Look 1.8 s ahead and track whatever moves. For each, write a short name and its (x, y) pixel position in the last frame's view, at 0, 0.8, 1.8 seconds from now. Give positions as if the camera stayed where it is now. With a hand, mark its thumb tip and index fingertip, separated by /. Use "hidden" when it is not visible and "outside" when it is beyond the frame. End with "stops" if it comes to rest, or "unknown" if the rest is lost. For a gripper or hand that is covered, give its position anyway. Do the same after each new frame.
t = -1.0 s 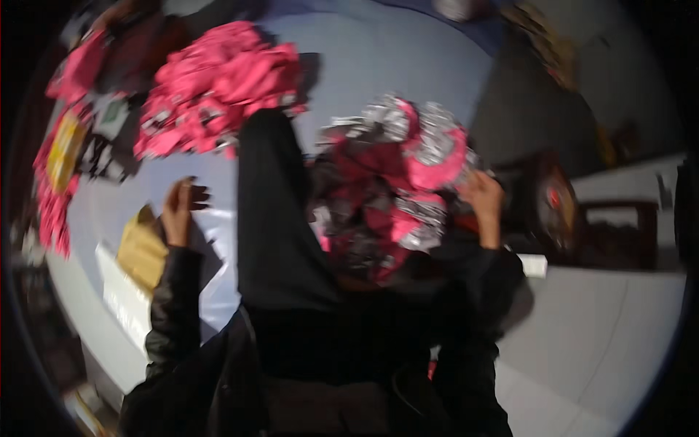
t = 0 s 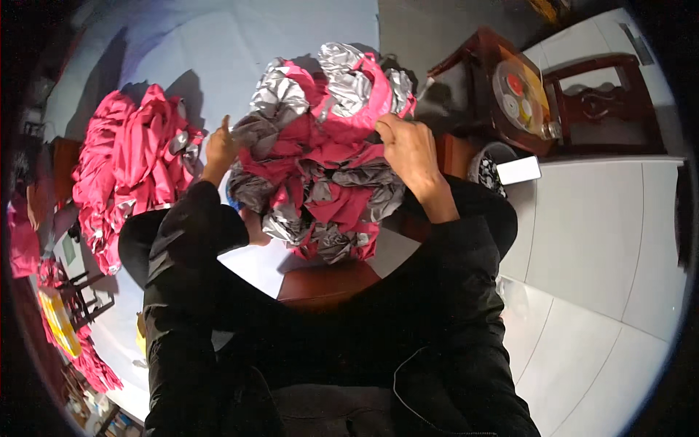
silver and pink fabric piece: (255, 138) (261, 140) (283, 176)
left hand: (243, 135)/(228, 119) (246, 130)/(247, 123) (258, 176)/(272, 159)
right hand: (380, 123)/(383, 122) (379, 126)/(381, 124) (330, 163)/(325, 172)

